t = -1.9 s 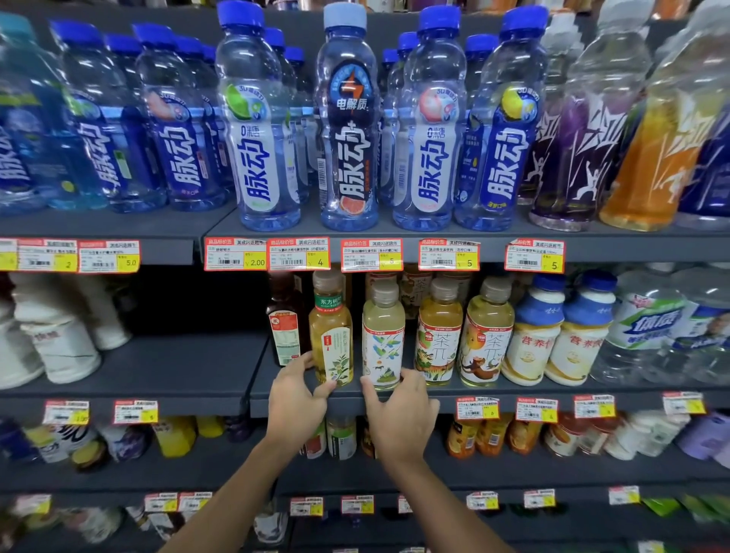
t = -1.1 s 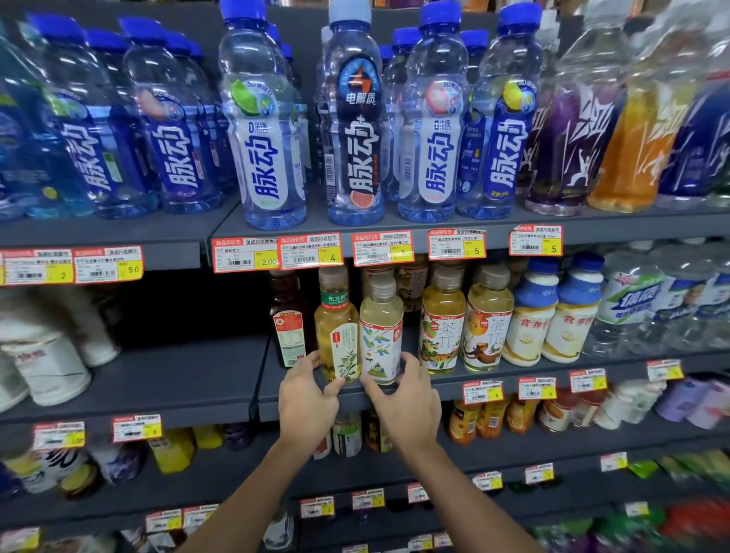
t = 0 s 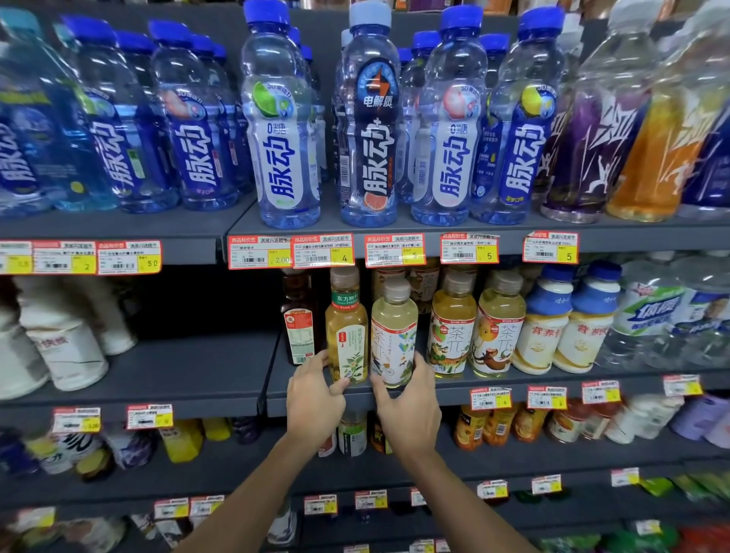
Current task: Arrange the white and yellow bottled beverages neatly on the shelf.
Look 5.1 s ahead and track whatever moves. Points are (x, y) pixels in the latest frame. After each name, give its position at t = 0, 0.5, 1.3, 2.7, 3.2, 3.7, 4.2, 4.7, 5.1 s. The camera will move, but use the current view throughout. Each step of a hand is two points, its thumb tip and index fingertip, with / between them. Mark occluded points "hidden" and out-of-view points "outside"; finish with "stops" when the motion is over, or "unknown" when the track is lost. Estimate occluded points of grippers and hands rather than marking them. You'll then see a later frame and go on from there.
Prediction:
left hand: (342, 378)/(327, 351) (342, 379)/(329, 351) (363, 375)/(340, 353) (364, 382)/(344, 350) (329, 345)/(282, 346) (302, 379)/(280, 341) (322, 364)/(283, 339) (311, 377)/(284, 339) (300, 382)/(287, 351)
right hand: (376, 374)/(412, 352) (375, 377)/(414, 360) (382, 373)/(420, 372) stops

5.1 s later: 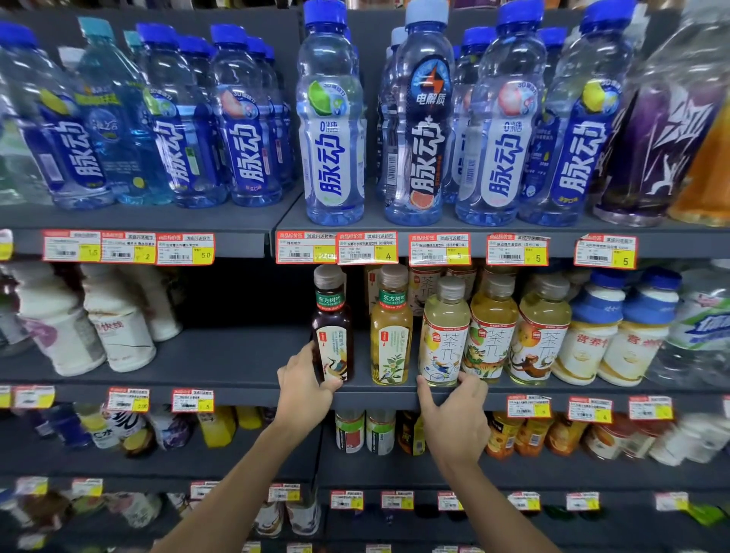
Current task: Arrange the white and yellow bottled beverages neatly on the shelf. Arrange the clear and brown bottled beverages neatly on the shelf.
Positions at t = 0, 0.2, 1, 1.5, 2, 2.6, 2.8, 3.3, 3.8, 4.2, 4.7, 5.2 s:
left hand: (334, 377)/(321, 346) (340, 377)/(324, 348) (329, 378)/(315, 345) (333, 382)/(321, 347) (327, 389)/(305, 360) (356, 496)/(346, 483) (348, 483)/(335, 474) (357, 454)/(334, 435) (360, 448)/(343, 433) (350, 465)/(327, 443) (356, 469)/(333, 447) (352, 472)/(337, 447)
right hand: (424, 376)/(456, 379) (424, 377)/(457, 380) (425, 376)/(457, 379) (425, 378)/(459, 376) (432, 393)/(457, 386) (383, 461)/(393, 454) (379, 462)/(394, 448) (370, 451)/(392, 442) (370, 447)/(391, 445) (372, 462)/(386, 442) (371, 467)/(382, 442) (371, 469)/(384, 446)

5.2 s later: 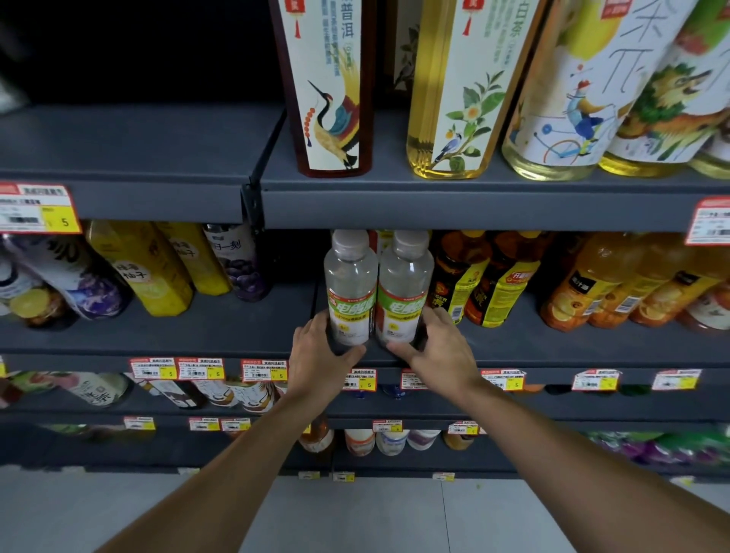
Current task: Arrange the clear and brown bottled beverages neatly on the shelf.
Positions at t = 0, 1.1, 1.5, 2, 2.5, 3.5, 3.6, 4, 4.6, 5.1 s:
brown Hi-Tiger energy drink bottle: (457, 277) (457, 277) (457, 277) (457, 277) (457, 277) (457, 277) (457, 277) (459, 280) (473, 290) (486, 302)
brown Hi-Tiger energy drink bottle: (506, 278) (506, 278) (506, 278) (506, 278) (506, 278) (506, 278) (506, 278) (515, 278) (529, 288) (532, 296)
left hand: (361, 345)/(339, 314) (360, 360)/(341, 325) (357, 362)/(343, 322) (356, 364)/(344, 322) (355, 363)/(344, 322) (497, 354)/(462, 312) (495, 343)/(456, 309) (473, 323)/(444, 304) (483, 329)/(452, 318) (496, 348)/(466, 323)
right hand: (388, 342)/(407, 313) (393, 361)/(407, 303) (394, 358)/(406, 313) (387, 362)/(405, 317) (392, 362)/(406, 321) (502, 341)/(510, 327) (498, 329)/(511, 318) (487, 312)/(506, 299) (502, 327)/(522, 319) (520, 342)/(522, 311)

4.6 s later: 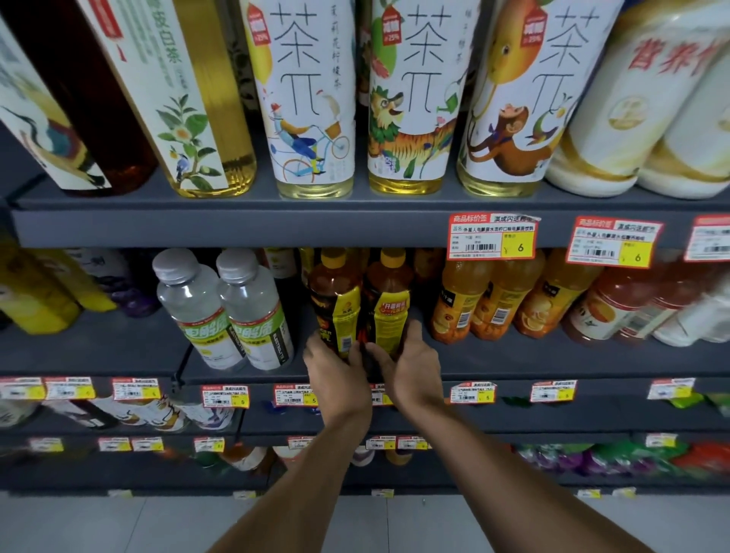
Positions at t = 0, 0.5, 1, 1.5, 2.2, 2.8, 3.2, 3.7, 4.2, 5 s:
brown Hi-Tiger energy drink bottle: (336, 303) (345, 316) (346, 314) (329, 324) (323, 319) stops
brown Hi-Tiger energy drink bottle: (389, 301) (400, 309) (399, 309) (383, 316) stops
left hand: (354, 342)/(327, 332) (363, 362)/(338, 336) (368, 354)/(323, 332) (354, 363)/(310, 355) (337, 364)/(320, 359) (340, 365)/(311, 349) (342, 363)/(317, 350) (338, 366)/(309, 346) (365, 399)/(350, 396) (467, 327)/(443, 314)
right hand: (372, 340)/(396, 332) (394, 355)/(400, 323) (395, 354)/(403, 326) (383, 360)/(390, 329) (375, 360)/(390, 330) (379, 356)/(384, 321) (383, 360)/(385, 326) (383, 359)/(386, 323) (405, 364)/(412, 338) (482, 331)/(506, 313)

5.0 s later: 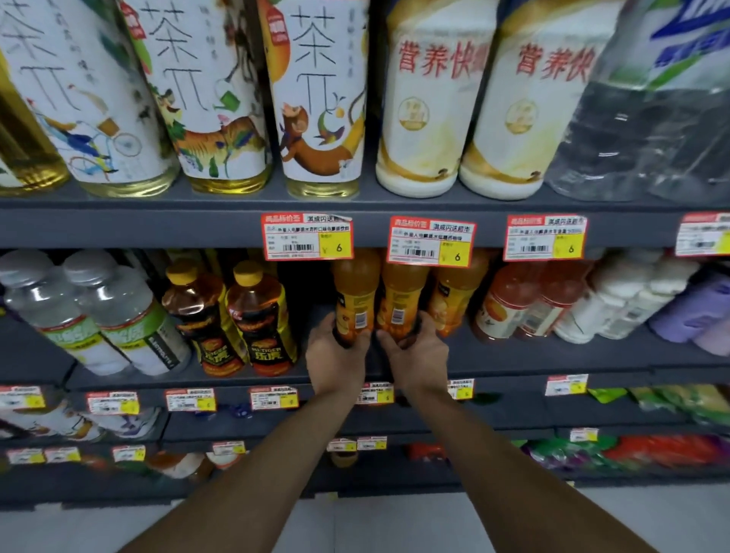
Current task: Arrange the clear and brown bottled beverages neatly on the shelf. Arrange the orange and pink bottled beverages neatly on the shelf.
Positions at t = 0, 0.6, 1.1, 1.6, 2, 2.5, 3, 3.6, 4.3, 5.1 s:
orange juice bottle: (356, 294) (355, 296) (352, 311) (346, 315) (336, 314) (336, 314) (332, 314) stops
orange juice bottle: (400, 299) (400, 297) (402, 307) (395, 310) (391, 310) (388, 311) (384, 312) stops
orange juice bottle: (454, 296) (454, 296) (454, 296) (454, 296) (454, 296) (454, 296) (454, 296) (454, 296) (454, 296) (456, 278)
left hand: (365, 328)/(345, 315) (369, 330)/(342, 315) (369, 359)/(348, 333) (361, 364)/(326, 337) (353, 364)/(319, 341) (345, 373)/(317, 336) (342, 374)/(317, 336) (342, 383)/(317, 356) (472, 347)/(449, 309) (463, 317)/(432, 301)
right hand: (382, 331)/(410, 313) (384, 331)/(404, 323) (382, 353)/(411, 323) (386, 357)/(394, 330) (386, 362)/(393, 334) (375, 370)/(391, 336) (375, 369)/(390, 337) (377, 374)/(394, 327) (482, 333)/(529, 326) (488, 319)/(531, 311)

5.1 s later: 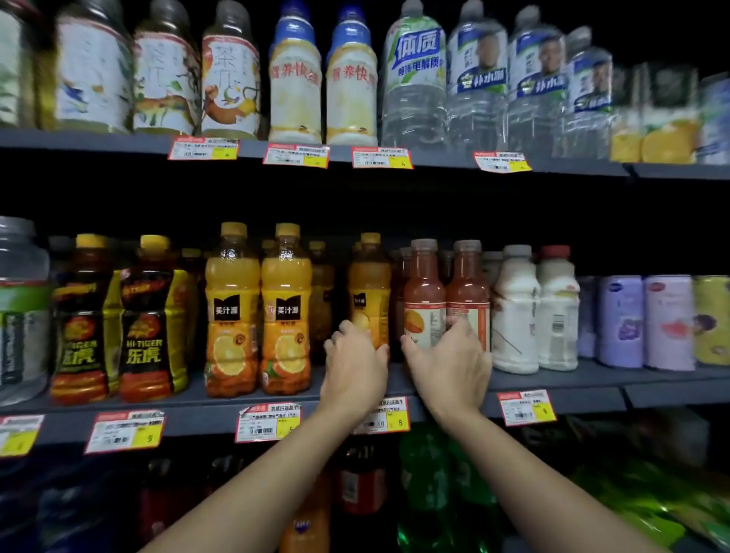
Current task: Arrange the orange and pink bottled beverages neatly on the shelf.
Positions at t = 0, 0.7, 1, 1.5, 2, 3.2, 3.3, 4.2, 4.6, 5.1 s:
orange juice bottle: (370, 299) (366, 304) (361, 305) (351, 306) stops
left hand: (384, 340)/(351, 329) (391, 348)/(345, 349) (387, 358)/(339, 350) (377, 358)/(333, 356) (431, 371)/(414, 336) (443, 354)/(402, 355) (448, 351)/(403, 354) (449, 358)/(406, 367) stops
right hand: (408, 331)/(449, 320) (398, 332)/(435, 320) (400, 331)/(436, 319) (402, 330)/(438, 319) (431, 343)/(440, 327) (469, 322)/(494, 323) (465, 334)/(488, 331) (471, 353)/(470, 344) (461, 359)/(487, 332) (462, 367)/(477, 344)

